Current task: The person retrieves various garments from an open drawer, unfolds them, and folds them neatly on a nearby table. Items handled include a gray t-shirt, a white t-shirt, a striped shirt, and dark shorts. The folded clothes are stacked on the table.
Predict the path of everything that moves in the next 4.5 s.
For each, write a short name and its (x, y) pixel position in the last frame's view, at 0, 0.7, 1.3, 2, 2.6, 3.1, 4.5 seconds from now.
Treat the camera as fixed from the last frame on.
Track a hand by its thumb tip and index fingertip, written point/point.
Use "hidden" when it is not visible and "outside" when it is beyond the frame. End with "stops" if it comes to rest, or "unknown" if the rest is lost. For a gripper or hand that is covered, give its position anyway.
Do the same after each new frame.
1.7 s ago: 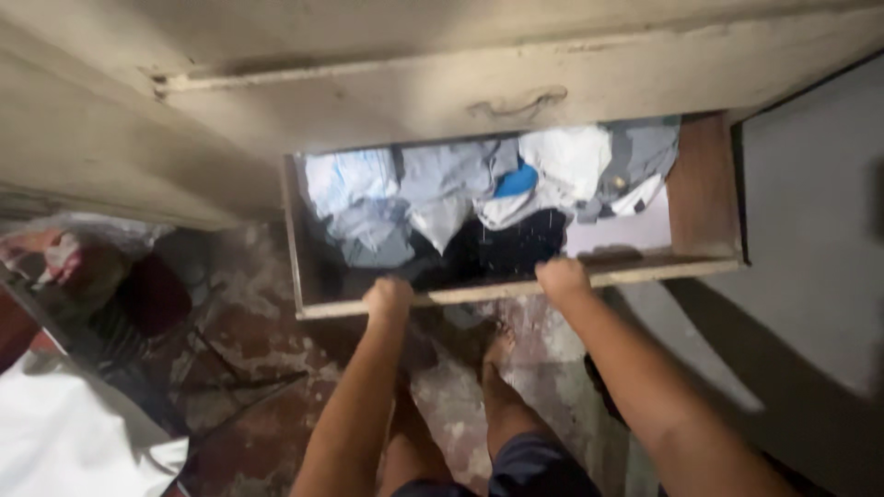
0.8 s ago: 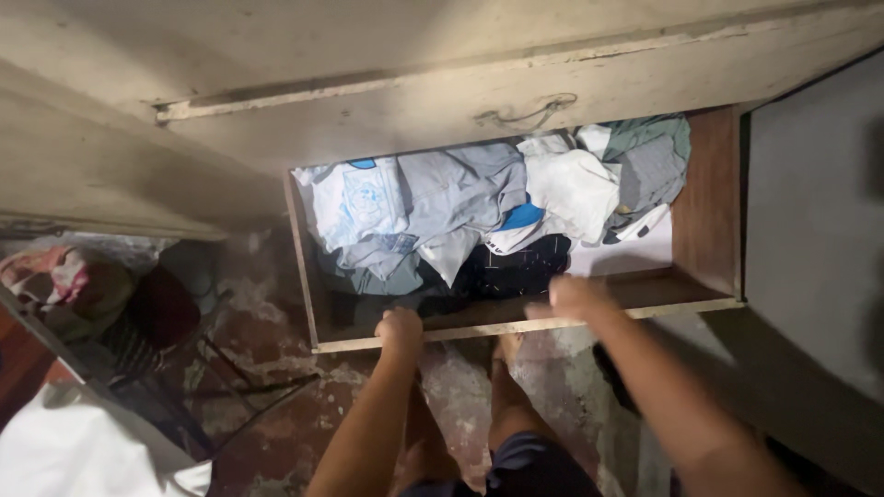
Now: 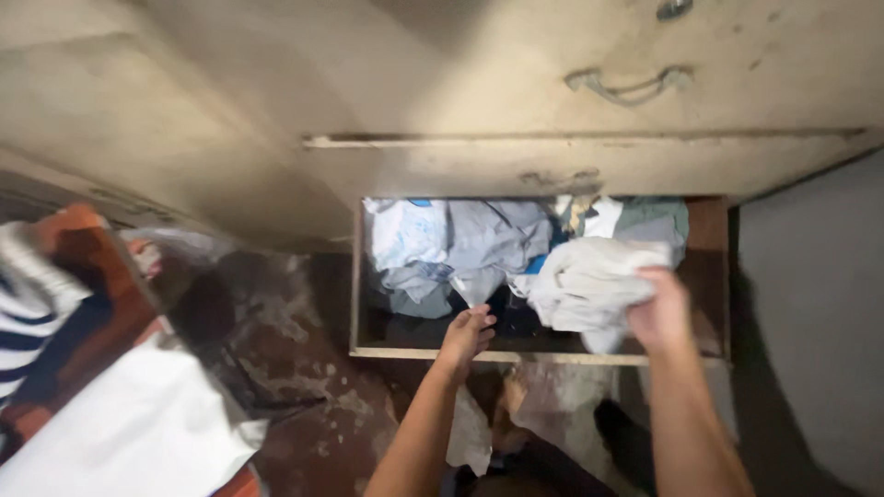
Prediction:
white boxer shorts with blue waistband: (594, 286) (363, 256) (280, 306) (137, 458) outside outside outside
left hand: (482, 313)/(487, 308) (281, 262)/(276, 238) (298, 445)/(180, 343) outside outside outside unknown
right hand: (644, 275)/(632, 261) (450, 274)/(433, 215) (302, 303)/(277, 231) (139, 288)/(102, 272) (171, 437)/(156, 422) (172, 457)/(143, 452) outside

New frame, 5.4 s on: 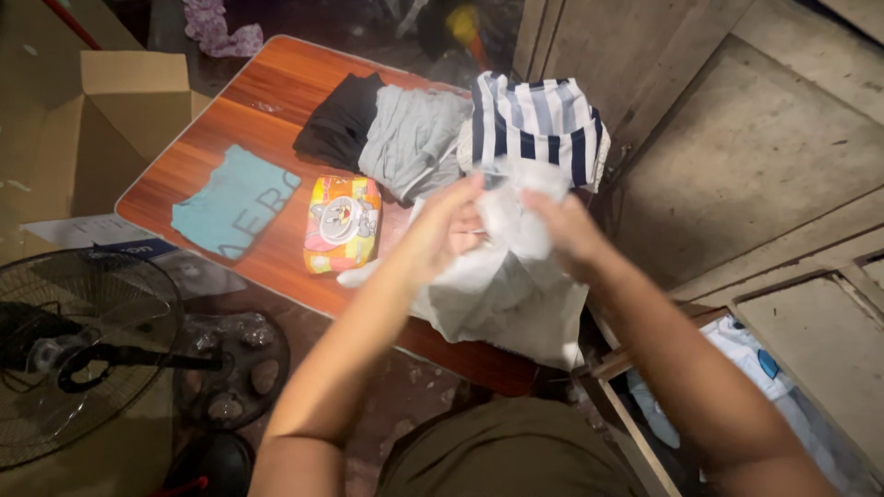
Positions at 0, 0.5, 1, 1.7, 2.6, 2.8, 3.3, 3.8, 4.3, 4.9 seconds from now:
white boxer shorts with blue waistband: (497, 255) (486, 238) (465, 108) (532, 219) (282, 247) (249, 195) (503, 173) stops
left hand: (464, 183)/(476, 197) (465, 171)/(476, 150) (407, 100)/outside (492, 225)/(489, 148) (310, 276)/(295, 255) (270, 238)/(260, 214) (401, 177)/(409, 166) (694, 259)/(732, 288) (706, 310)/(738, 332) (645, 327)/(660, 338)
right hand: (530, 198)/(519, 189) (486, 251)/(485, 215) (484, 273)/(483, 262) (561, 203)/(517, 200) (372, 269)/(363, 265) (362, 256)/(361, 240) (518, 212)/(496, 212) (789, 371)/(755, 335) (761, 376)/(739, 369) (739, 367)/(735, 369)

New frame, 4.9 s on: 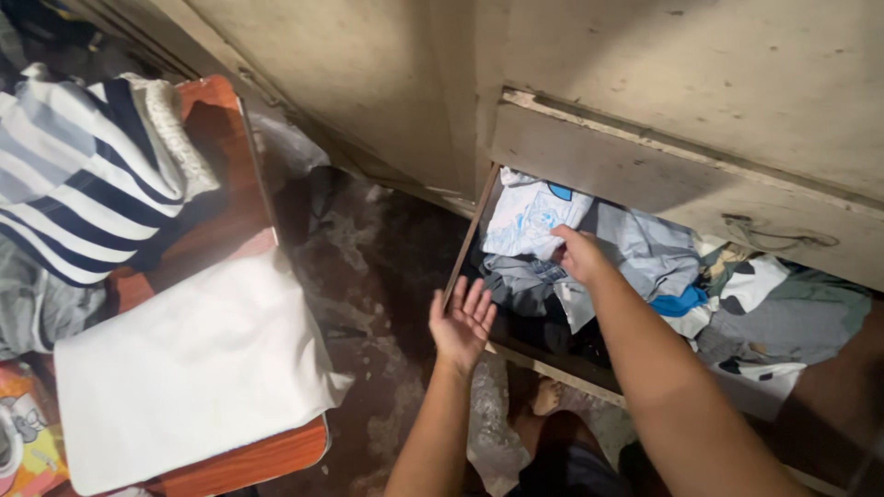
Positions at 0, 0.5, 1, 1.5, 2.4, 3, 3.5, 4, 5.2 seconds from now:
white t-shirt with blue print: (535, 218) (532, 236) (352, 240) outside (101, 167) stops
light blue denim shorts: (642, 255) (642, 255) (642, 255) (642, 255) (642, 255) (642, 255) (600, 251) (603, 261) (686, 385)
left hand: (439, 291)/(467, 277) (499, 279)/(520, 286) (355, 303)/(352, 265) outside (471, 270)/(514, 264) (462, 298)/(497, 301) (510, 293)/(537, 299) (503, 305)/(522, 308) (472, 322)/(480, 317)
right hand: (553, 229)/(553, 232) (560, 274)/(552, 279) (483, 265)/(408, 262) (108, 221)/(114, 200) (519, 262)/(515, 264) (648, 254)/(690, 257) (653, 284)/(668, 279) (646, 286)/(648, 271) outside/(860, 366)

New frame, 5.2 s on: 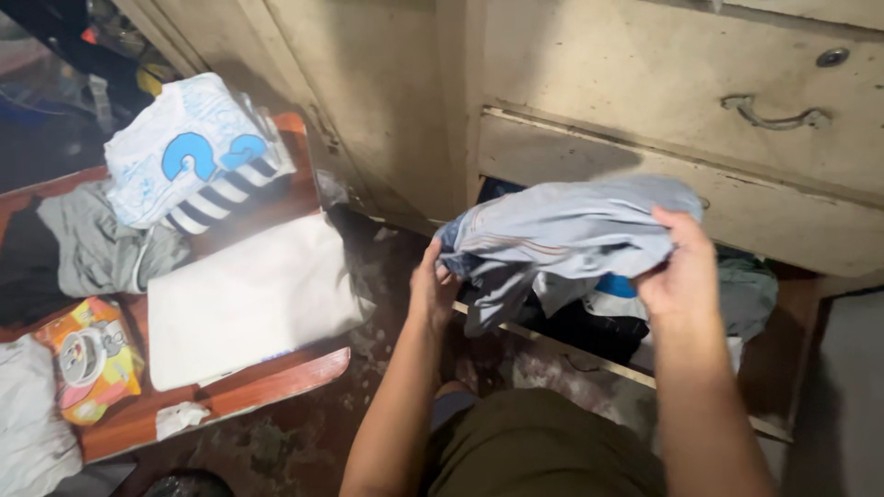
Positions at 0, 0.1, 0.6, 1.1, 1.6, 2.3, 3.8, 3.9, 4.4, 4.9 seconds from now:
light blue denim shorts: (566, 235) (561, 230) (545, 195) (390, 167) outside outside hidden hidden hidden hidden
translucent plastic pouch: (559, 293) (559, 293) (559, 293) hidden hidden hidden (517, 284) (519, 285) (508, 290) (503, 284)
left hand: (442, 244)/(449, 247) (453, 247)/(454, 259) (424, 264)/(399, 235) (324, 280)/(378, 253) (18, 427)/(49, 387) outside (476, 292)/(495, 305) (486, 307)/(496, 317) (502, 292)/(490, 292) (480, 290)/(479, 287)
right hand: (661, 212)/(645, 197) (629, 217)/(622, 194) (632, 170)/(625, 140) (389, 187)/(354, 145) outside outside (529, 322)/(528, 326) (527, 322)/(526, 324) (503, 340)/(498, 334) (512, 318)/(507, 334)

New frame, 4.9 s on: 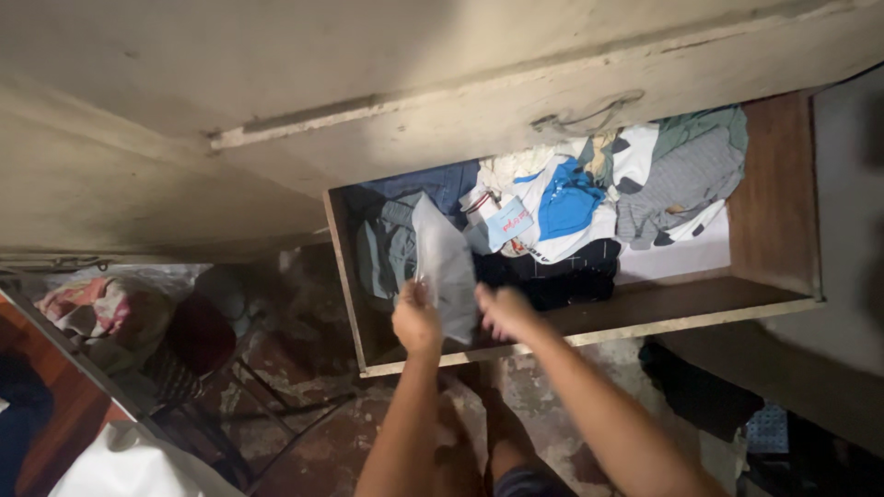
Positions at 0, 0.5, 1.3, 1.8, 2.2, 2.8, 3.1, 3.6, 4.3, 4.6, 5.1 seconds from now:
translucent plastic pouch: (445, 269) (387, 276) (372, 272) stops
pack of white socks with blue label: (500, 217) (473, 222) (503, 286) (571, 263) (569, 255) (574, 237) (564, 237) (525, 263) (447, 331) (432, 351) (439, 340)
white sock with dark heel and toe: (691, 226) (691, 226) (691, 226) (691, 226) (687, 214) (652, 158) (641, 134) (625, 183) (480, 320) (467, 320) (400, 342)
white sock with dark heel and toe: (633, 156) (633, 156) (633, 156) (633, 156) (633, 156) (633, 156) (619, 147) (619, 196) (467, 313) (455, 318) (391, 344)
left hand: (422, 290)/(419, 285) (378, 321)/(356, 300) (491, 298)/(466, 276) (551, 240)/(535, 224) (539, 238)/(539, 232) (531, 220)/(540, 217) (516, 224)/(525, 221) (486, 251)/(486, 245) (448, 312)/(437, 299) (425, 326)/(424, 317) (393, 341)/(416, 323)
right hand: (480, 292)/(484, 313) (483, 230)/(498, 195) (517, 297)/(529, 292) (597, 250)/(603, 240) (658, 218)/(688, 225) (659, 164)/(657, 152) (628, 155)/(645, 144) (624, 177)/(632, 166) (484, 306)/(479, 277) (476, 303)/(489, 286) (407, 375)/(402, 351)

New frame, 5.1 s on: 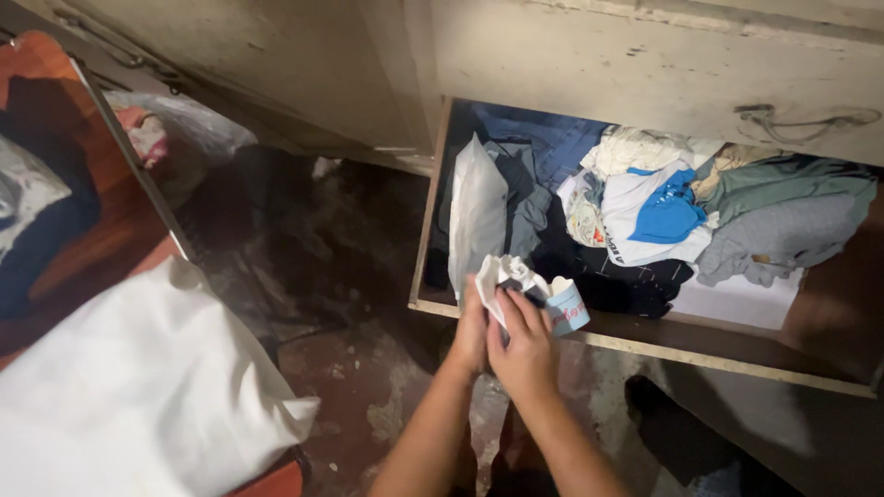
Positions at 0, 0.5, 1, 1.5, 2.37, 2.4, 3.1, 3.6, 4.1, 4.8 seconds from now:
translucent plastic pouch: (477, 210) (477, 210) (478, 213) (489, 200) (637, 292) (650, 302) (764, 351) (668, 263) (580, 282) (866, 262)
pack of white socks with blue label: (539, 297) (458, 276) (407, 291) (393, 304) (514, 233) (521, 235) (685, 258) (584, 227) (473, 239) (714, 253)
white sock with dark heel and toe: (506, 283) (467, 301) (435, 315) (429, 313) hidden hidden hidden hidden hidden hidden
white sock with dark heel and toe: (511, 279) (467, 294) (434, 307) (428, 302) hidden hidden hidden hidden hidden hidden
wooden drawer with colorful clothes: (718, 80) (718, 80) (718, 80) (718, 80) (718, 80) (718, 80) (718, 80) (779, 106) (808, 161) (778, 226)
left hand: (478, 283)/(499, 275) (465, 280)/(455, 258) (433, 296)/(397, 276) (422, 310)/(395, 289) (544, 252)/(486, 225) (551, 254)/(491, 225) (721, 296)/(697, 233) (623, 249)/(587, 213) (525, 257)/(520, 250) (775, 238)/(780, 228)
right hand: (495, 319)/(502, 294) (538, 252)/(535, 250) (471, 251)/(504, 221) (478, 240)/(495, 225) (599, 307)/(600, 272) (607, 315)/(606, 279) (781, 255)/(763, 240) (741, 143)/(745, 123) (725, 252)/(741, 216) (684, 364)/(683, 340)

